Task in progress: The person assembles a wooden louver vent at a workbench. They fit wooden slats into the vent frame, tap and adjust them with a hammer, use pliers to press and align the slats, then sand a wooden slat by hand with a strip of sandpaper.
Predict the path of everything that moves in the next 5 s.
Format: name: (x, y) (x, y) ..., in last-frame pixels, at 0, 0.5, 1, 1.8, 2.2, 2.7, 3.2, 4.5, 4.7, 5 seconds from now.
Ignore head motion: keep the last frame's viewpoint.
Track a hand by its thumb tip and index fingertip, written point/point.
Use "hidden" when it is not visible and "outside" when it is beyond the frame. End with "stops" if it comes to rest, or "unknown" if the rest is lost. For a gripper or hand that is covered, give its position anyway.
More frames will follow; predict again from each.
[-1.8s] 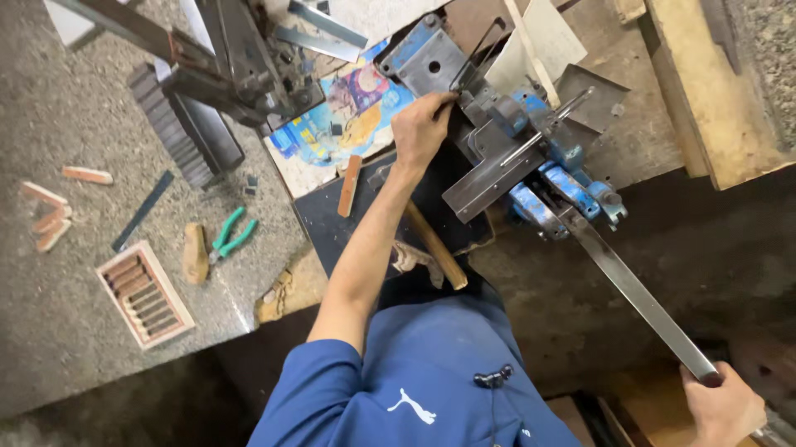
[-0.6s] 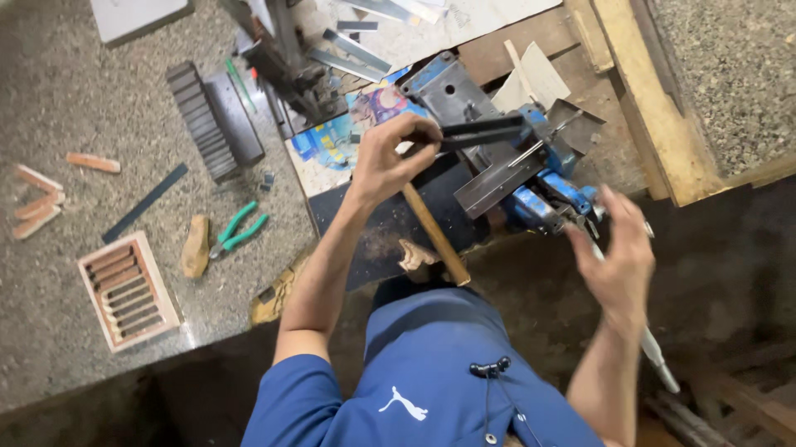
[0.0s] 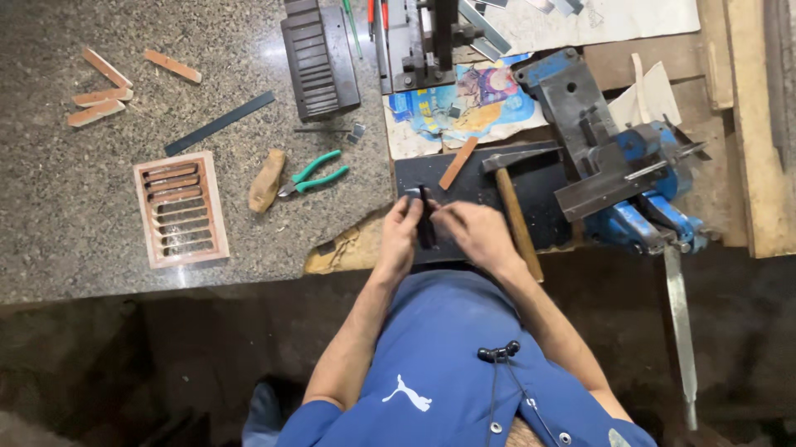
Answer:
bent dark steel strip: (424, 217) (371, 199) (383, 190) (387, 194) (412, 197) (433, 208) (414, 187) (564, 127) stops
rounded wooden slat: (458, 163) (446, 190) (400, 194) (403, 201) (422, 205) (445, 207) (456, 223) (481, 232) stops
long steel lever of blue bender: (680, 329) (680, 329) (680, 329) (680, 329) (680, 329) (680, 329) (680, 329) (645, 366) (642, 370) (626, 353)
left hand: (419, 198)/(429, 194) (358, 180)/(370, 182) (370, 173)/(392, 165) (383, 190)/(393, 197) (409, 196)/(419, 189) (437, 200)/(445, 186) (413, 180)/(418, 166) (562, 136)/(569, 125) (558, 134)/(567, 124) (547, 138)/(563, 127)
right hand: (437, 215)/(443, 204) (442, 206)/(456, 186) (391, 221)/(406, 197) (399, 234)/(415, 210) (413, 240)/(428, 214) (434, 239)/(447, 215) (447, 246)/(459, 228) (693, 427)/(711, 435) (684, 434)/(707, 443) (660, 403)/(675, 420)

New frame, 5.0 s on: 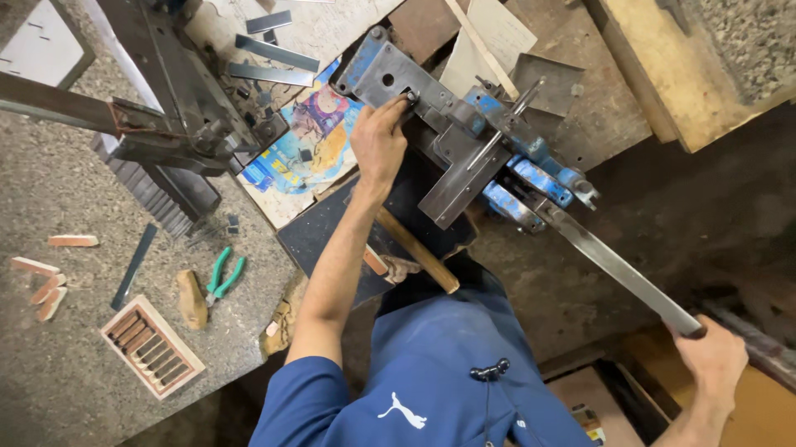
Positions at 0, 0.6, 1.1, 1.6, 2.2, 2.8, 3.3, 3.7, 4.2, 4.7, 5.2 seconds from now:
bent dark steel strip: (402, 103) (402, 102) (402, 100) (403, 95) (349, 155) (265, 239) (261, 256) (224, 308) (198, 338) (203, 341) (255, 328)
rounded wooden slat: (373, 260) (373, 260) (373, 260) (373, 260) (373, 260) (349, 242) (318, 304) (261, 322) (238, 326) (262, 319) (279, 330)
long steel lever of blue bender: (622, 269) (638, 274) (632, 267) (621, 258) (625, 274) stops
left hand: (398, 119)/(406, 100) (391, 118)/(405, 97) (389, 112)/(406, 94) (389, 110)/(408, 92) (360, 158)/(356, 140) (251, 235)/(249, 220) (245, 251)/(260, 234) (205, 301)/(224, 282) (189, 340)/(202, 326) (192, 348)/(197, 295) (231, 345)/(237, 300)
right hand: (667, 316)/(691, 326) (686, 318)/(711, 331) (678, 325)/(712, 318) (665, 314)/(685, 321) (542, 284)/(554, 271) (349, 261)/(350, 235) (294, 330)/(316, 310) (235, 347)/(248, 338) (229, 350)/(222, 345) (275, 352)/(278, 309) (283, 359)/(280, 329)

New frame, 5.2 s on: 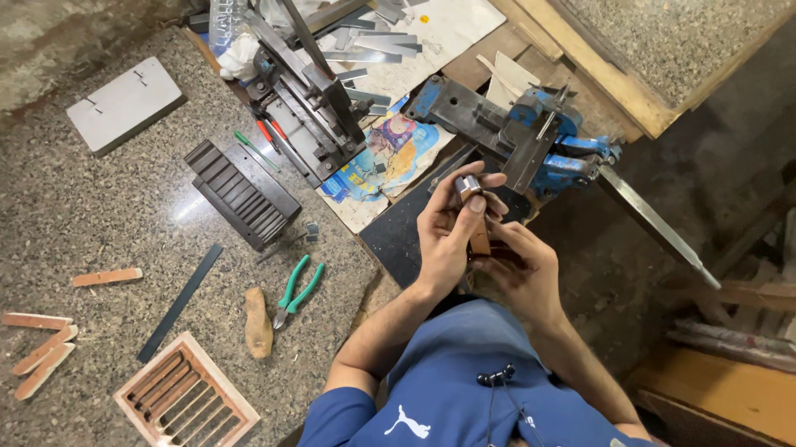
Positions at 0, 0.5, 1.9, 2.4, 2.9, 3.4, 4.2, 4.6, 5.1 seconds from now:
bent dark steel strip: (471, 209) (485, 231) (500, 246) (504, 251) (502, 291) (520, 319) (493, 409) outside (262, 439)
rounded wooden slat: (478, 223) (497, 235) (507, 248) (514, 259) (510, 288) (524, 321) (494, 404) (333, 440) (276, 433)
left hand: (478, 199)/(478, 164) (468, 216)/(490, 193) (476, 221)/(494, 208) (494, 243)/(506, 228) (494, 290)/(510, 279) (512, 321)/(517, 302) (446, 410)/(444, 384) outside/(282, 424) outside/(213, 437)
right hand: (472, 264)/(481, 220) (490, 258)/(505, 223) (499, 256)/(524, 232) (500, 266)/(518, 240) (506, 293)/(518, 268) (531, 333)/(546, 315) outside/(576, 411) outside/(345, 432) (304, 432)/(298, 410)

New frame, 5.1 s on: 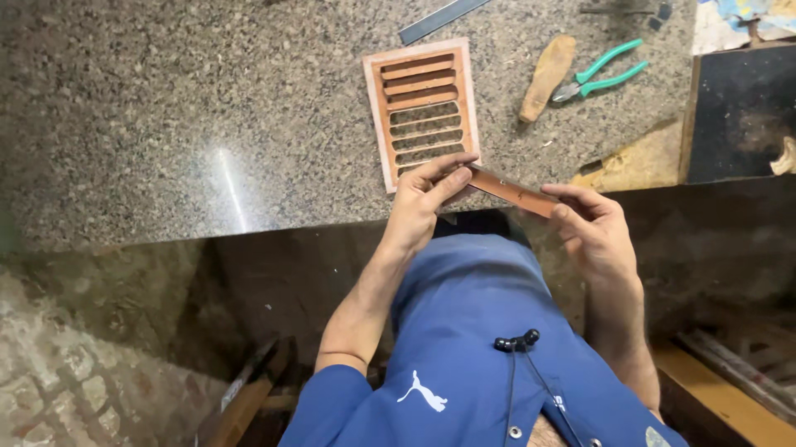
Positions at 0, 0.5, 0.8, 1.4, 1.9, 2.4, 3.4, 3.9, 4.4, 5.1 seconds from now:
bent dark steel strip: (515, 189) (499, 181) (492, 197) (481, 183) (481, 182) (471, 184) (444, 166) (449, 114) (441, 115) (437, 110)
rounded wooden slat: (514, 192) (499, 184) (498, 194) (490, 181) (488, 184) (478, 186) (446, 165) (449, 111) (441, 113) (437, 108)
slotted wooden vent frame: (422, 114) (422, 114) (422, 114) (422, 114) (439, 117) (446, 99) (438, 84) (442, 95) stops
left hand: (462, 174)/(472, 156) (467, 193)/(464, 162) (466, 202)/(471, 176) (483, 192)/(470, 170) (446, 94)/(432, 40) (424, 180)/(414, 146) (422, 164)/(433, 143) (399, 133)/(394, 109) (401, 137)/(398, 114) (397, 125)/(391, 99)
right hand: (553, 208)/(547, 186) (542, 183)/(533, 172) (525, 193)/(515, 186) (496, 195)/(490, 171) (479, 197)/(490, 178) (465, 195)/(481, 178) (439, 174)/(446, 152) (445, 129)/(435, 99) (438, 124)/(428, 106) (437, 122)/(450, 75)

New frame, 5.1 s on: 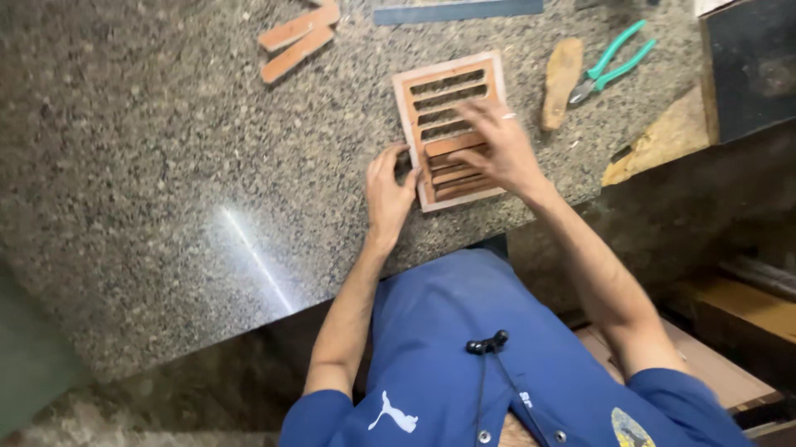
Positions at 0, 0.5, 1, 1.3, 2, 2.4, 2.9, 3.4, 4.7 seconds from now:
slotted wooden vent frame: (455, 130) (453, 132) (448, 133) (445, 131) (446, 140) (443, 140) (443, 143) (447, 144) (441, 137)
worn wooden tapping block: (561, 83) (564, 99) (497, 141) (497, 137) (530, 162) (497, 182) (495, 180) (497, 181) (523, 134)
left hand: (417, 168)/(405, 145) (471, 148)/(468, 128) (463, 147)/(464, 129) (455, 150)/(460, 128) (456, 140)/(455, 122) (456, 140)/(455, 122) (457, 140)/(456, 122) (458, 143)/(457, 124) (400, 169)/(396, 144)
right hand: (458, 157)/(462, 111) (565, 102)/(581, 81) (494, 169)/(511, 132) (498, 168)/(517, 134) (526, 183)/(547, 153) (495, 194)/(508, 175) (485, 193)/(507, 174) (483, 195)/(509, 172) (510, 170)/(538, 143)

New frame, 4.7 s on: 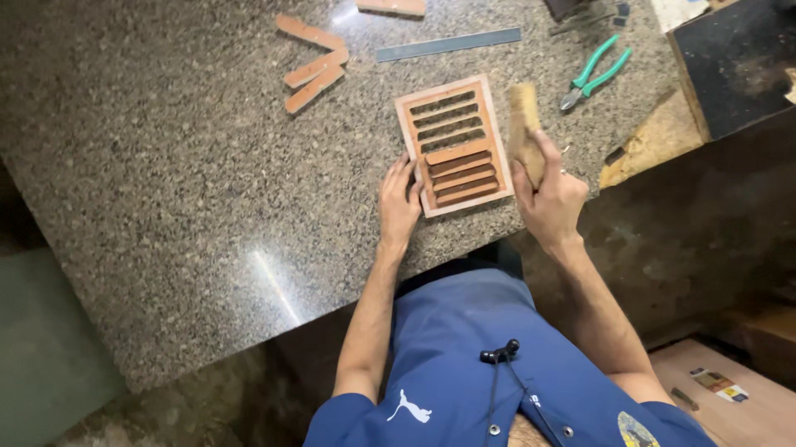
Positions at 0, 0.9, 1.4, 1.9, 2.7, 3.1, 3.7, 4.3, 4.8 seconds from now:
worn wooden tapping block: (526, 132) (456, 173) (460, 179) (510, 162) (538, 142) stops
wooden-handled hammer: outside outside outside outside outside outside outside outside (571, 176)
left hand: (418, 180)/(414, 157) (404, 186)/(399, 162) (398, 182)/(395, 165) (407, 174)/(405, 160) (447, 174)/(443, 149) (434, 164)/(435, 145) (421, 168)/(424, 152) (445, 169)/(443, 157) (456, 167)/(454, 156)
right hand: (517, 166)/(540, 136) (477, 186)/(465, 166) (469, 206)/(462, 174) (515, 193)/(511, 166) (544, 169)/(557, 156) (603, 178)/(605, 175) outside (795, 81)/outside (575, 212)/(590, 173)

